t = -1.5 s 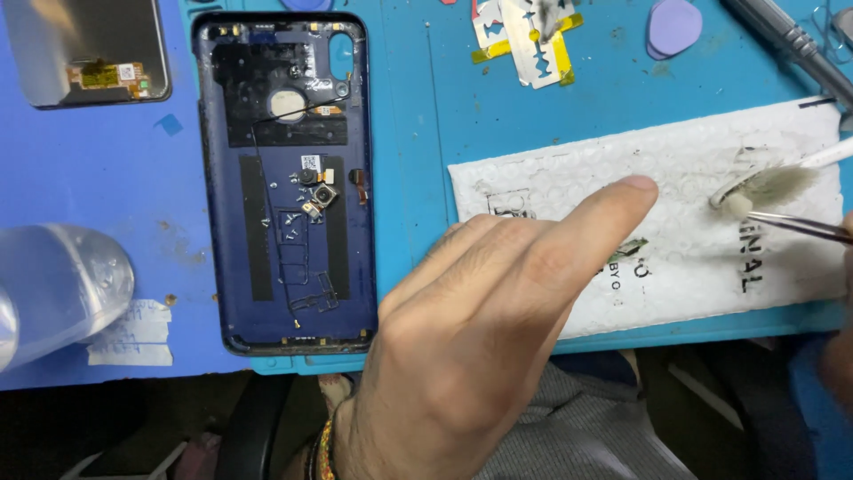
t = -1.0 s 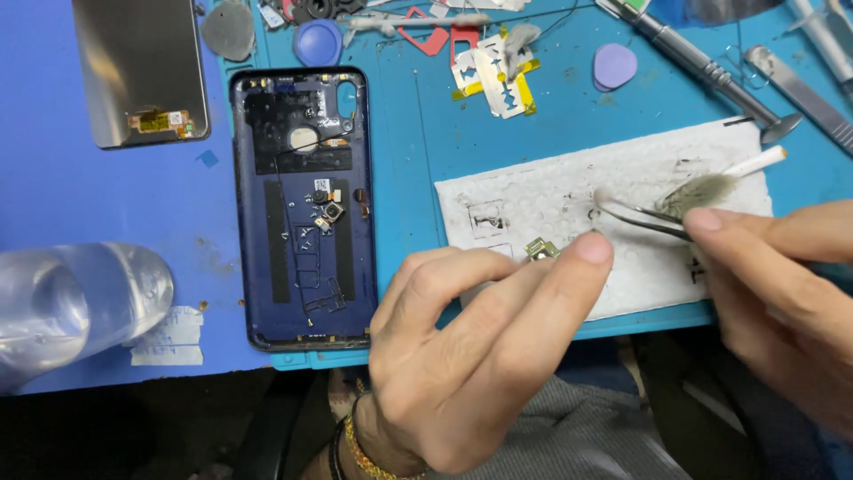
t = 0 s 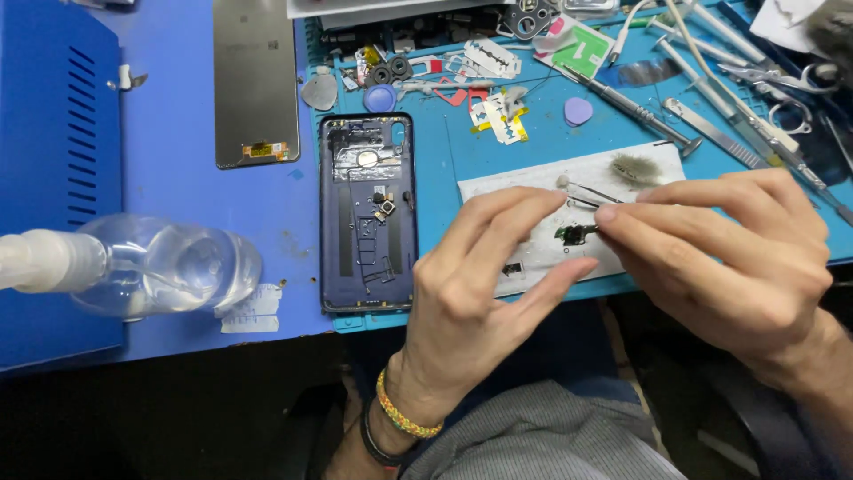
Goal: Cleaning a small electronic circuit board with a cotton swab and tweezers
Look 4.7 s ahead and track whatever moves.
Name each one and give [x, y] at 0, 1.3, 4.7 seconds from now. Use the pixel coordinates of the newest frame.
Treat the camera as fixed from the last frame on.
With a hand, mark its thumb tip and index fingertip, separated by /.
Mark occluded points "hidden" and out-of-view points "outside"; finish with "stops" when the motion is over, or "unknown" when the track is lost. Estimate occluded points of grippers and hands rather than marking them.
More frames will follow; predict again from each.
black curved tweezers: [602, 199] [652, 220] hidden
small green circuit board: [576, 235] [678, 148] hidden
left hand: [588, 259]/[562, 208] [609, 266]/[576, 235] [531, 280]/[534, 263]
right hand: [625, 228]/[607, 220] [706, 150]/[714, 140] unknown

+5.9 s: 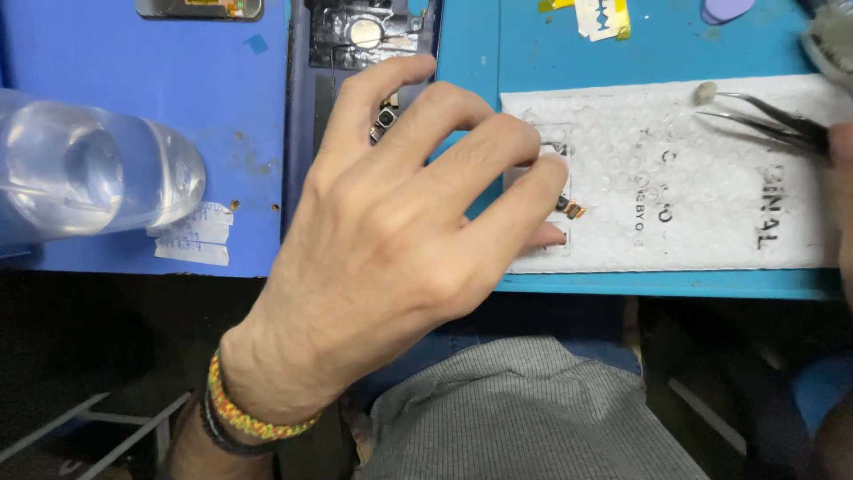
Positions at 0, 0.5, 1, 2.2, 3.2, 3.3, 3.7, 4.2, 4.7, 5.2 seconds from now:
white toothbrush with dirty bristles: [832, 47] [832, 47] [832, 47] [832, 47] [832, 47] [832, 47] [849, 49] outside [838, 106] [830, 84]
small camera module with copper flex connector: [568, 207] [643, 229] [720, 252] [770, 279] [773, 221] [775, 226] [760, 219] [753, 211] stops
left hand: [579, 173]/[532, 172] [500, 150]/[511, 216] [620, 217]/[611, 279] [801, 273]/[825, 244] [754, 234]/[765, 205] [758, 245]/[768, 211] [744, 236]/[754, 201] [730, 225]/[746, 196] [737, 237]/[744, 201] [732, 231]/[739, 200]

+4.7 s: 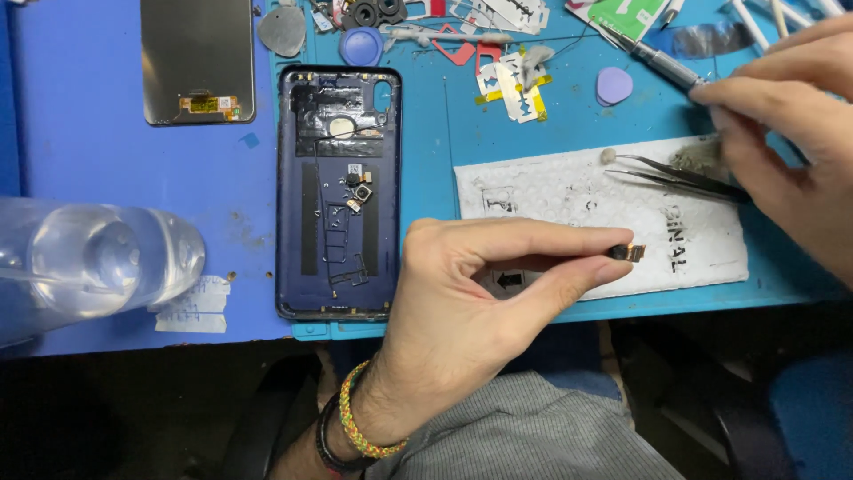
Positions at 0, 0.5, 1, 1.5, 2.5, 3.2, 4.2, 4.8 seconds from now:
white toothbrush with dirty bristles: [704, 160] [695, 145] [734, 249] [654, 269] [648, 283] [620, 325] [785, 147] [673, 183]
small camera module with copper flex connector: [625, 252] [624, 250] [619, 247] [621, 267] hidden hidden [634, 283] [632, 290]
left hand: [623, 269]/[622, 242] [619, 264]/[620, 242] [611, 263]/[616, 240] [612, 280]/[620, 252] [613, 283]/[618, 267] [612, 280]/[615, 273] [619, 274]/[619, 267] [610, 271]/[615, 268]
right hand: [721, 104]/[700, 80] [721, 152]/[693, 100] [754, 260]/[762, 232] [694, 247]/[672, 250] [679, 260]/[669, 256] [658, 302]/[638, 292] [725, 158]/[707, 166] [697, 192]/[700, 214]

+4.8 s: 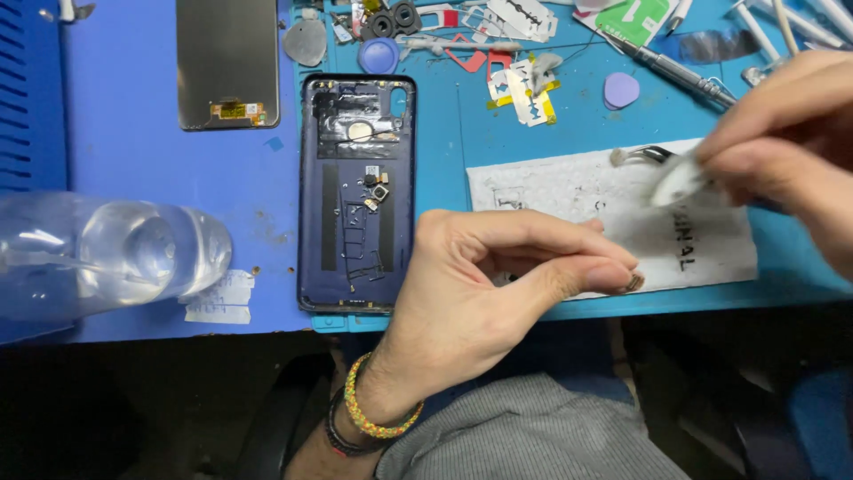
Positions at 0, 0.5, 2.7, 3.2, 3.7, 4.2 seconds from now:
white toothbrush with dirty bristles: [677, 181] [671, 191] hidden hidden [682, 236] [688, 243]
left hand: [612, 263]/[617, 261] [612, 267]/[612, 260] [283, 213]/[307, 241] [310, 199]/[321, 236] [336, 225]/[353, 241] [331, 231]/[371, 250]

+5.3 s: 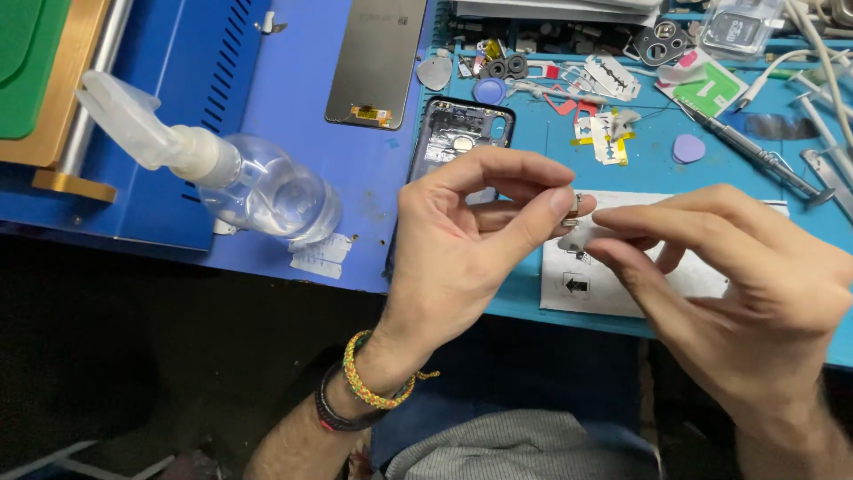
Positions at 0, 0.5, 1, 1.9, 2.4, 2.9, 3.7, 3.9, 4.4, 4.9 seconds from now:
white toothbrush with dirty bristles: [576, 237] [524, 240] [480, 241] [520, 236] [592, 300] [713, 284] [682, 305] [689, 309] [717, 277] [673, 311]
square silver-framed camera module: [573, 211] [464, 193] [463, 215] [512, 205] [577, 221] [658, 240] hidden hidden hidden hidden
left hand: [573, 201]/[566, 182] [454, 192]/[447, 181] [392, 181]/[416, 160] [442, 225]/[443, 190] [571, 273]/[581, 241] [653, 239]/[654, 226] [678, 267]/[689, 254] [680, 278]/[688, 265] [680, 268]/[687, 259] [674, 268]/[682, 259]
right hand: [587, 234]/[605, 214] [461, 207]/[475, 214] [477, 225]/[483, 227] [519, 205]/[527, 216] [600, 260]/[600, 271] [751, 270]/[751, 232] [737, 278]/[718, 282] [738, 280]/[723, 283] [758, 239]/[744, 247] [712, 283]/[695, 284]

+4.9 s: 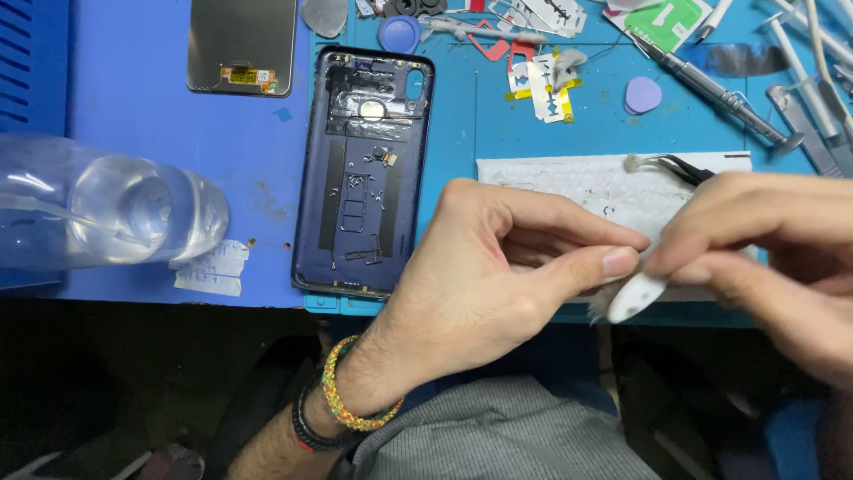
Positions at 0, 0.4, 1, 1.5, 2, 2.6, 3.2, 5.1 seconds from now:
white toothbrush with dirty bristles: [633, 297] [633, 298] [771, 196] [681, 309] [718, 274] [708, 233] [693, 239] hidden
square silver-framed camera module: hidden hidden [640, 261] [645, 274] [638, 283] [627, 271] [630, 273] hidden
left hand: [634, 260]/[643, 245] [632, 260]/[638, 250] [635, 255]/[642, 243] [640, 267]/[648, 250] [633, 274]/[642, 262] [624, 263]/[630, 255] [629, 265]/[640, 250] [293, 206]/[322, 211]
right hand: [677, 264]/[657, 263] [674, 256]/[655, 262] [787, 150]/[794, 216] [732, 263]/[709, 264] [761, 275]/[760, 252] [772, 218]/[748, 216] [750, 228]/[734, 220] unknown

